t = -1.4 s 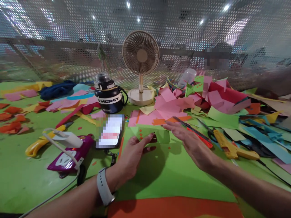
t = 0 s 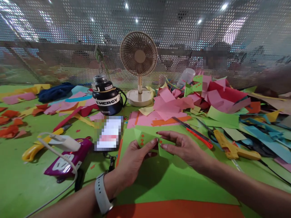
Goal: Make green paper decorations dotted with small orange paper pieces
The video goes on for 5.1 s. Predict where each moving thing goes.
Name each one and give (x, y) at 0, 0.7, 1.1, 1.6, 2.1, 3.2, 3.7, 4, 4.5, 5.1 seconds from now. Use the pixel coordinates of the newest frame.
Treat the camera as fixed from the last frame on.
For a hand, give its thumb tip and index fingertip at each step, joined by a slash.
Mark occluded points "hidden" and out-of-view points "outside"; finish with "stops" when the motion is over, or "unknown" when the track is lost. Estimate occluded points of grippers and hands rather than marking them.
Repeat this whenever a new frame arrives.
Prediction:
left hand: (159, 140)/(159, 143) (158, 141)/(158, 143) (158, 141)/(158, 143) (158, 140)/(158, 143) (158, 141)/(157, 143) (161, 144)/(159, 145) (162, 144)/(160, 146) (162, 145)/(161, 144) (163, 146)/(162, 144) (162, 144)/(159, 137)
right hand: (161, 145)/(156, 134) (161, 146)/(156, 135) (160, 146)/(156, 135) (160, 145)/(156, 136) (161, 145)/(155, 137) (163, 143)/(158, 140) (164, 140)/(160, 142) (164, 140)/(159, 141) (164, 141)/(160, 142) (165, 141)/(162, 139)

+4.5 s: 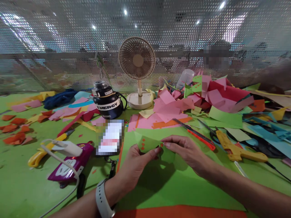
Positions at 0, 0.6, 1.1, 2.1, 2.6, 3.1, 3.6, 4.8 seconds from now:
green paper strip with orange dots: (154, 144) (154, 143) (153, 143) (154, 144) (154, 144) (154, 145) (152, 143) (149, 136)
left hand: (162, 149)/(161, 147) (161, 147)/(159, 140) (160, 147)/(159, 143) (162, 149)/(159, 142) (163, 150)/(161, 144) (163, 150)/(162, 145) (160, 147)/(159, 141) (160, 148)/(157, 151)
right hand: (164, 144)/(160, 145) (164, 144)/(162, 142) (164, 145)/(163, 145) (166, 144)/(164, 146) (164, 146)/(163, 145) (163, 148)/(163, 145) (164, 148)/(162, 139) (270, 159)/(260, 139)

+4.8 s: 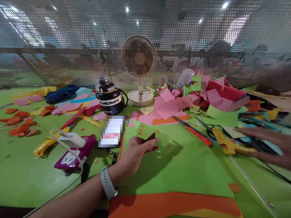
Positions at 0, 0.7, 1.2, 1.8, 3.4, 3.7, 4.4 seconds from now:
yellow hot glue gun: (227, 145) (242, 131) (196, 139) (191, 144) (192, 145) stops
left hand: (160, 140)/(156, 144) (159, 140)/(156, 141) (159, 138)/(155, 140) (160, 140)/(159, 134) (161, 141)/(161, 136) stops
right hand: (260, 154)/(253, 136) (242, 138)/(243, 130) (184, 147)/(182, 146) (179, 151)/(179, 153) (182, 153)/(179, 148) (182, 154)/(178, 149) (181, 155)/(184, 157)

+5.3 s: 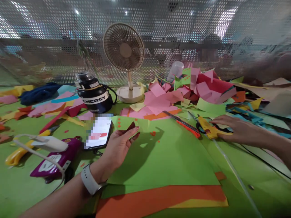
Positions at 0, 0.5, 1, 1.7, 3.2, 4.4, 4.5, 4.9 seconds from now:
green paper strip with orange dots: (131, 123) (131, 123) (133, 125) (132, 127) (139, 127) stops
left hand: (139, 128)/(135, 126) (139, 129)/(136, 127) (143, 131)/(142, 132) (144, 133)/(144, 131) (147, 136)/(146, 134) (147, 136)/(149, 137) (148, 137)/(149, 135) (149, 138)/(150, 132)
right hand: (216, 130)/(208, 123) (163, 168)/(155, 139) (166, 134)/(156, 122) (147, 149)/(140, 127) (155, 128)/(153, 115) (152, 132)/(151, 119) stops

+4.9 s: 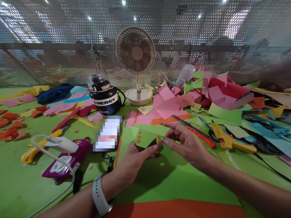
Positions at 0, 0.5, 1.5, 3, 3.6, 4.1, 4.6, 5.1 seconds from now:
green paper strip with orange dots: (151, 134) (151, 135) (150, 135) (151, 136) (147, 137) (151, 134) (148, 134) (147, 130)
left hand: (162, 145)/(161, 139) (161, 146)/(160, 141) (161, 147)/(160, 141) (164, 150)/(163, 142) (160, 147)/(157, 137) (163, 147)/(162, 149) (162, 147)/(161, 149) (159, 142)/(158, 141)
right hand: (163, 141)/(162, 125) (164, 141)/(162, 126) (164, 141)/(161, 126) (162, 143)/(159, 127) (163, 144)/(159, 128) (169, 132)/(165, 119) (264, 88)/(256, 104) (232, 146)/(218, 131)

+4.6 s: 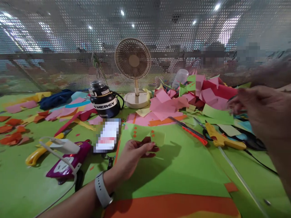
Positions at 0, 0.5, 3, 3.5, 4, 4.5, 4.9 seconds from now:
green paper strip with orange dots: (145, 133) (143, 130) (145, 131) (145, 131) (145, 132) (146, 136) (131, 123)
yellow hot glue gun: (217, 137) (215, 137) (186, 149) (186, 149) (186, 150) (185, 150) (200, 131)
left hand: (157, 145)/(156, 147) (155, 140)/(154, 140) (155, 142)/(158, 145) (155, 142)/(158, 145) (156, 142)/(158, 145) (155, 144)/(156, 142) (144, 130)/(143, 130)
right hand: (237, 90)/(234, 103) (223, 143)/(211, 129) (173, 155)/(184, 159) (173, 155)/(185, 159) (173, 156)/(185, 160) (174, 155)/(182, 160) (197, 137)/(197, 133)

